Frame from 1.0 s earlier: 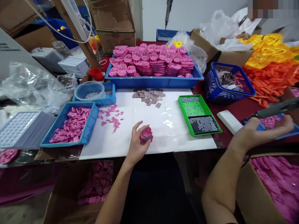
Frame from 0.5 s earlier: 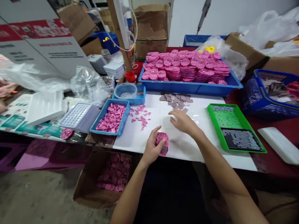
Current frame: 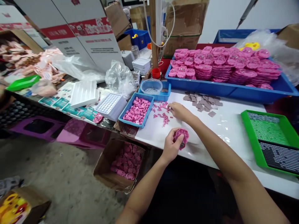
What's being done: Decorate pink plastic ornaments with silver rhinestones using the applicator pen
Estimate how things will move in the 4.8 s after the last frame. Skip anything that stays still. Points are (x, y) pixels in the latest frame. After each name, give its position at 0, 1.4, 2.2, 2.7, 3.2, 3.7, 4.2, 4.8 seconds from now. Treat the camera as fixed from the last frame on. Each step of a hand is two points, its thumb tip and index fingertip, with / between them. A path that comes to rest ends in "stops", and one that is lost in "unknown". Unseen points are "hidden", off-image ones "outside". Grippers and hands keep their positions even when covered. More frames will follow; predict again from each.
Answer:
pink plastic toy shell with grey panel: (181, 138) (180, 134) (180, 135) (181, 132) (179, 132) (177, 131) (189, 133) (202, 123)
small pink plastic cover piece: hidden hidden hidden hidden hidden hidden (208, 133) (217, 128)
left hand: (183, 133)/(182, 130) (183, 128)/(181, 128) (183, 126)/(180, 128) (181, 124)/(180, 126) (180, 126)/(176, 126) (179, 125)/(175, 121) (193, 127)/(189, 124) (207, 117)/(203, 117)
right hand: (169, 110)/(168, 109) (184, 124)/(179, 124) (181, 123)/(176, 123) (152, 105)/(151, 107) (140, 106)/(139, 106) (187, 107)/(186, 108) (212, 127)/(206, 125) (213, 129)/(212, 125)

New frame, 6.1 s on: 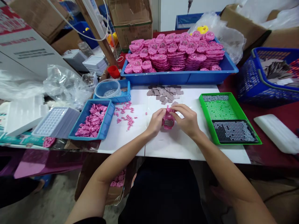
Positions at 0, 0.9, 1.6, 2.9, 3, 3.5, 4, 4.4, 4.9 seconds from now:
pink plastic toy shell with grey panel: (168, 119) (169, 113) (169, 115) (169, 119) (166, 129) (168, 141) (164, 134) (165, 136) (169, 143)
left hand: (167, 108)/(168, 113) (170, 109)/(172, 108) (170, 112)/(172, 110) (165, 110)/(163, 107) (167, 118)/(166, 112) (167, 130)/(170, 127) (160, 124)/(158, 120) (162, 126)/(160, 121) (167, 133)/(172, 130)
right hand: (172, 111)/(170, 110) (173, 110)/(171, 104) (172, 111)/(172, 111) (178, 108)/(176, 102) (184, 105)/(182, 98) (188, 104)/(186, 98) (174, 112)/(171, 112) (177, 111)/(174, 109) (244, 110)/(238, 106)

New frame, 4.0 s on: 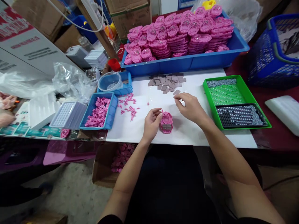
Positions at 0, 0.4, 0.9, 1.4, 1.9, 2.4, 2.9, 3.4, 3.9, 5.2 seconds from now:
pink plastic toy shell with grey panel: (166, 123) (168, 124) (172, 131) (175, 134) (205, 137) (205, 138) (204, 139) (202, 138) (202, 138) (203, 136)
grey electric screwdriver: hidden hidden outside outside outside (295, 53) (286, 56) (282, 99) (272, 101) (288, 56)
left hand: (162, 113)/(161, 109) (164, 114)/(163, 110) (170, 122)/(175, 119) (174, 126)/(175, 122) (200, 126)/(203, 123) (203, 128)/(207, 127) (204, 129)/(207, 128) (200, 128)/(205, 126) (201, 128)/(205, 126) (206, 133)/(203, 123)
right hand: (176, 100)/(173, 100) (180, 98)/(176, 97) (254, 92)/(247, 88) unknown

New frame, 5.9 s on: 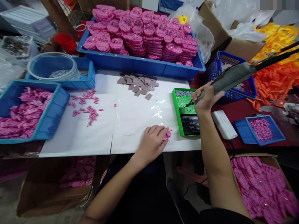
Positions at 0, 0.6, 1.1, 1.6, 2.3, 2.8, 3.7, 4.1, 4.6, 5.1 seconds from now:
pink plastic toy shell with grey panel: (166, 134) (165, 136) (165, 135) (166, 136) (142, 145) (142, 150) (113, 148) hidden hidden hidden
grey electric screwdriver: (224, 82) (225, 126) (216, 123) (248, 119) hidden hidden hidden hidden hidden hidden
left hand: (167, 138)/(169, 129) (168, 141)/(169, 134) (168, 140)/(168, 136) (167, 141)/(170, 135) (149, 146)/(149, 139) (143, 140)/(145, 136) (115, 155)/(116, 145) unknown
right hand: (207, 81)/(206, 87) (198, 123)/(201, 119) (181, 123)/(188, 121) (224, 114)/(224, 112) unknown

